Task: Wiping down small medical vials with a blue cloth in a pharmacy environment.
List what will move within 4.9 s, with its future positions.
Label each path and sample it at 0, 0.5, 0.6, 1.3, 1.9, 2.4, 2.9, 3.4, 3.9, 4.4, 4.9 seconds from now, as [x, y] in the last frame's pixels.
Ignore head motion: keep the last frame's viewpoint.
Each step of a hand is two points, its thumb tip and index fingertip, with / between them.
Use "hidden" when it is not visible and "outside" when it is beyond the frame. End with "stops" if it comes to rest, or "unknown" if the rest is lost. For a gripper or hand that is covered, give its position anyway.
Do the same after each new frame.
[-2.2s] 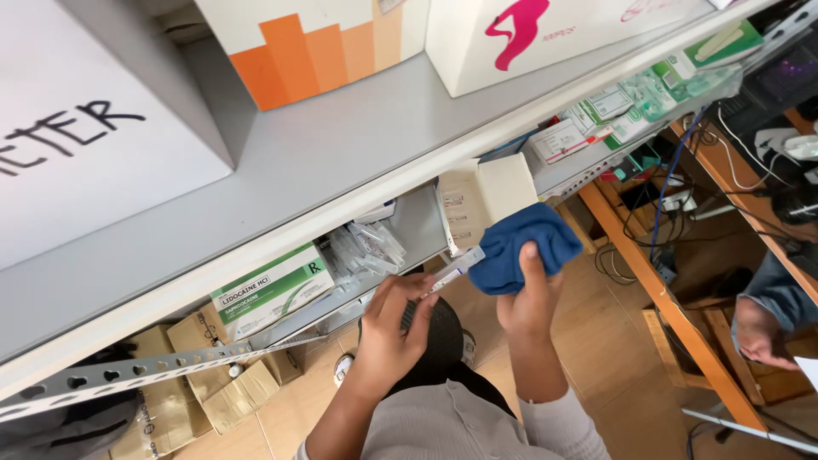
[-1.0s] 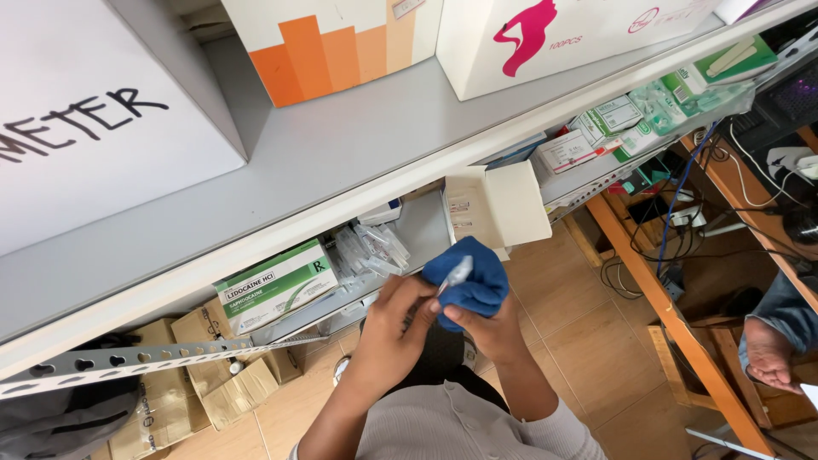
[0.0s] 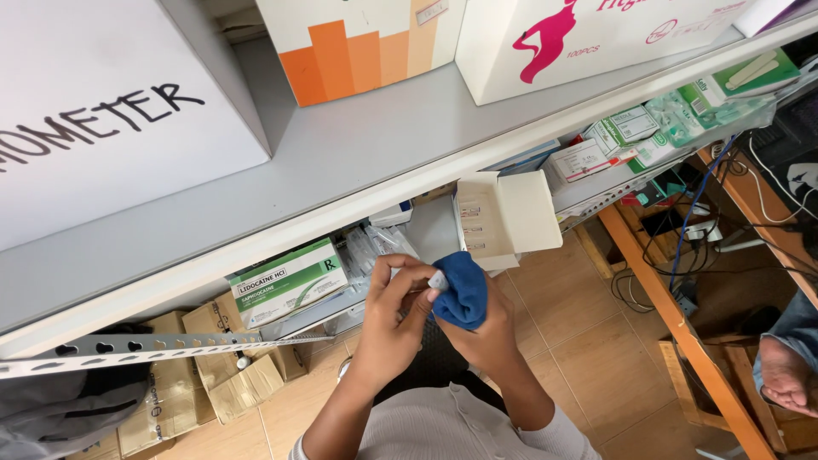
blue cloth: [463, 289] [463, 290] [464, 295] [466, 301] [475, 310] [451, 304] [527, 291] [566, 301] [546, 295] [508, 284] [489, 290]
small clear plastic vial: [437, 281] [423, 281] [425, 285] [415, 287] [425, 297] [423, 288] [472, 267] hidden hidden hidden hidden
left hand: [438, 290]/[438, 275] [439, 290]/[435, 278] [437, 293]/[435, 283] [402, 290]/[409, 275] [401, 286]/[416, 277] [438, 299]/[432, 283] [464, 269]/[474, 260] [477, 241]/[478, 233] [488, 233]/[489, 222] [415, 254]/[416, 249] [428, 249]/[433, 240]
right hand: [436, 306]/[451, 276] [439, 310]/[447, 284] [448, 310]/[446, 284] [448, 314]/[457, 280] [461, 324]/[461, 298] [436, 317]/[439, 287] [526, 276]/[530, 270] [573, 286]/[574, 284] [548, 280]/[549, 277] [498, 279]/[505, 269] [482, 285]/[487, 273]

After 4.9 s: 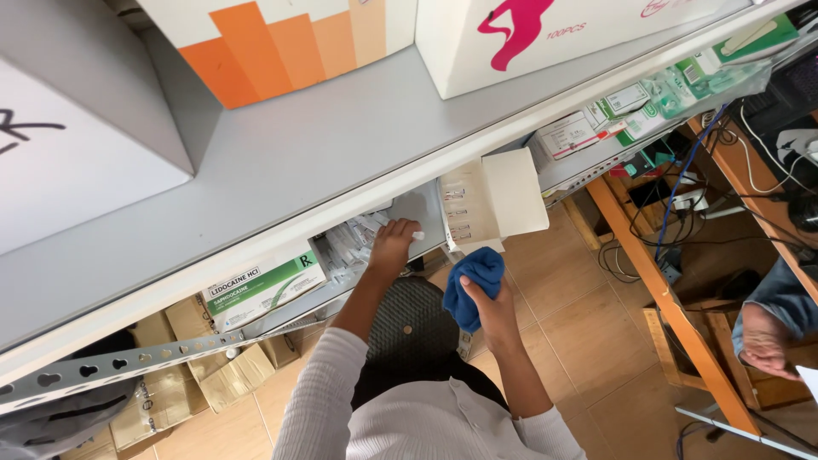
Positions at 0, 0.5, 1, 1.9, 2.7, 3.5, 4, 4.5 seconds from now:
blue cloth: [473, 284] [464, 266] [495, 271] [477, 293] [465, 336] [482, 322] [459, 360] [453, 325]
small clear plastic vial: [414, 235] [420, 274] [425, 290] [443, 293] [440, 333] [456, 323] [419, 304] [415, 296]
left hand: [412, 240]/[417, 231] [421, 282]/[415, 267] [418, 311]/[409, 291] [441, 312]/[430, 304] [442, 292]/[456, 298] [457, 329]/[446, 310] [400, 275]/[421, 279] [403, 269]/[423, 276]
right hand: [465, 279]/[472, 266] [453, 268]/[457, 247] [479, 283]/[487, 255] [456, 304]/[463, 281] [460, 335]/[435, 310] [496, 292]/[467, 292] [421, 355]/[451, 329] [425, 340]/[437, 314]

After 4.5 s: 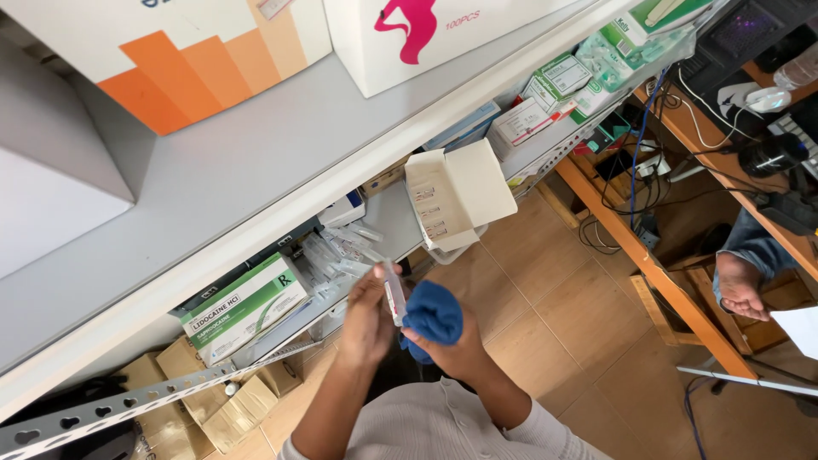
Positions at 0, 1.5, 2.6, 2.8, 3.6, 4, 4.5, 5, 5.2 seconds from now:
blue cloth: [432, 314] [491, 262] [460, 248] [460, 251] [472, 261] [476, 267] [457, 279] [456, 284] [447, 285]
small clear plastic vial: hidden hidden [424, 241] [425, 258] [423, 292] [429, 292] [436, 283] [429, 282] [416, 283]
left hand: [378, 269]/[399, 273] [402, 208]/[410, 191] [412, 252]/[408, 239] [414, 283]/[406, 269] [406, 320]/[402, 313] [414, 316]/[407, 316] [429, 318]/[413, 306] [426, 310]/[418, 296] [410, 300]/[411, 293]
right hand: [407, 332]/[416, 306] [474, 263]/[483, 250] [451, 251]/[452, 248] [451, 254]/[454, 231] [446, 269]/[454, 260] [448, 278]/[458, 258] [439, 300]/[434, 258] [452, 289]/[441, 258] [426, 305]/[427, 278]

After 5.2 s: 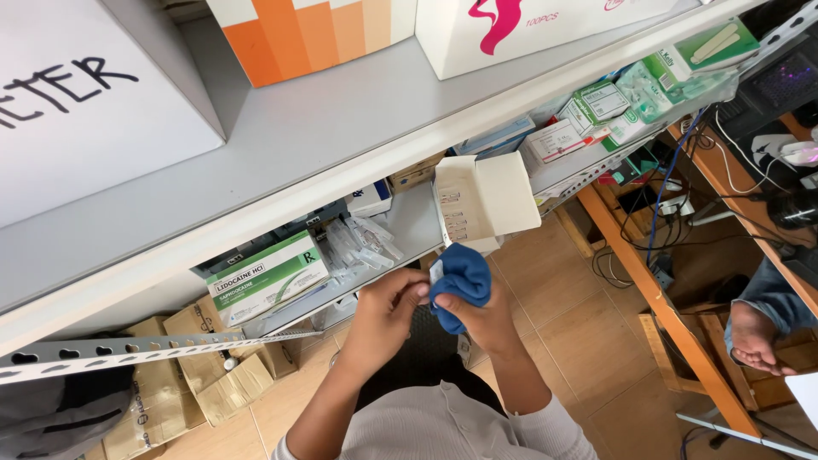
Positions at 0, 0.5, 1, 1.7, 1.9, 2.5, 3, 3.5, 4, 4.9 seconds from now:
blue cloth: [461, 281] [453, 284] [459, 289] [455, 303] [464, 292] [475, 296] [455, 289] [517, 289] [511, 281] [476, 260]
left hand: [427, 288]/[428, 282] [420, 267]/[421, 277] [432, 282]/[426, 270] [430, 283]/[431, 265] [439, 283]/[432, 266] [425, 268]/[442, 261] [433, 291]/[433, 276] [457, 213]/[453, 194] [449, 209]/[447, 203] [409, 222]/[403, 212]
right hand: [440, 297]/[442, 272] [423, 303]/[445, 267] [431, 301]/[438, 284] [465, 278]/[447, 280] [450, 287]/[448, 271] [465, 303]/[461, 278] [431, 300]/[438, 274] [502, 279]/[507, 278] [494, 279]/[504, 268] [470, 263]/[481, 246]

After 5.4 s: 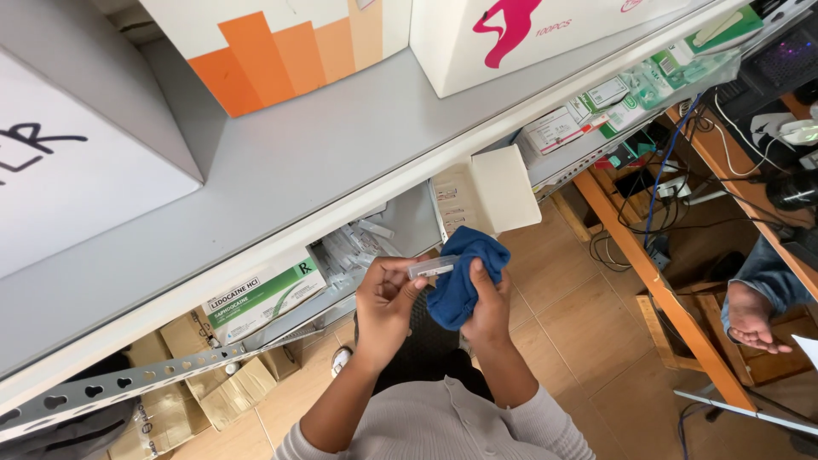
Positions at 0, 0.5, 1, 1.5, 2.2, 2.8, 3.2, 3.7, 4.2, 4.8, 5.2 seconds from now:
blue cloth: [464, 272] [486, 277] [465, 291] [465, 281] [464, 323] [463, 305] [457, 320] [472, 307] [464, 322] [463, 298] [502, 292]
small clear plastic vial: [433, 267] [436, 287] [460, 281] [437, 273] [429, 289] [430, 282] [432, 288] [431, 285] [439, 255] [447, 227] [452, 208]
left hand: [422, 279]/[416, 265] [421, 300]/[411, 283] [437, 299]/[428, 292] [425, 287]/[425, 271] [431, 294]/[439, 285] [431, 289]/[440, 271] [433, 294]/[431, 281] [415, 278]/[420, 266] [437, 318]/[457, 312] [451, 292]/[460, 276] [452, 215]/[455, 191]
right hand: [480, 259]/[467, 243] [482, 278]/[482, 251] [445, 306]/[446, 274] [441, 291]/[453, 269] [450, 309]/[437, 292] [449, 300]/[443, 279] [480, 285]/[441, 287] [475, 308]/[460, 277] [479, 285]/[450, 287] [478, 264]/[462, 273] [487, 284]/[501, 276]

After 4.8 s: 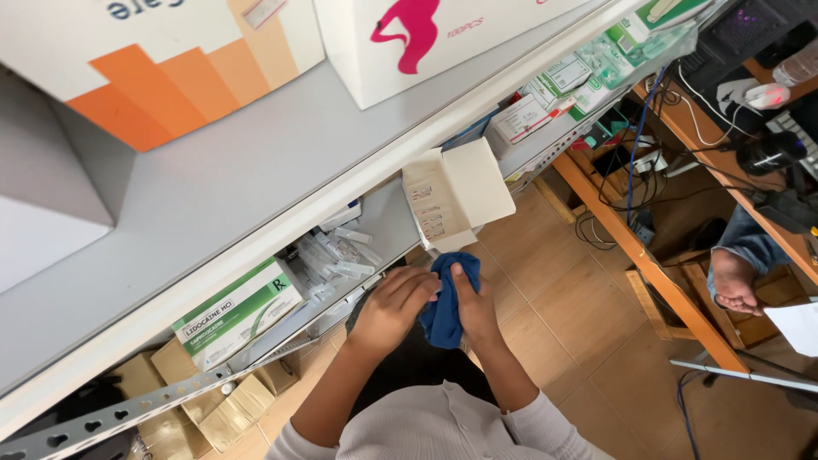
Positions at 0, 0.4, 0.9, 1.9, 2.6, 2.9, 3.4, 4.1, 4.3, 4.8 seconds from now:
blue cloth: [446, 299] [484, 290] [494, 299] [435, 299] [433, 275] [428, 288] [453, 283] [449, 305] [455, 313] [451, 297]
small clear plastic vial: [422, 230] [427, 210] hidden hidden hidden hidden hidden hidden hidden hidden
small clear plastic vial: hidden hidden hidden hidden [402, 277] [403, 293] [405, 318] [410, 328] [402, 305] [416, 306]
left hand: [429, 298]/[435, 282] [428, 217]/[428, 193] [416, 209]/[415, 208] [349, 238]/[349, 229] [412, 294]/[402, 262] [412, 307]/[404, 301] [424, 315]/[398, 293] [407, 309]/[412, 309] [400, 309]/[406, 299] [421, 324]/[415, 302]
right hand: [458, 264]/[444, 274] [469, 283]/[483, 274] [477, 298]/[491, 292] [419, 304]/[431, 294] [417, 293]/[432, 257] [409, 295]/[416, 275] [428, 293]/[437, 269] [433, 310]/[435, 294] [471, 295]/[449, 278] [438, 298]/[440, 281]

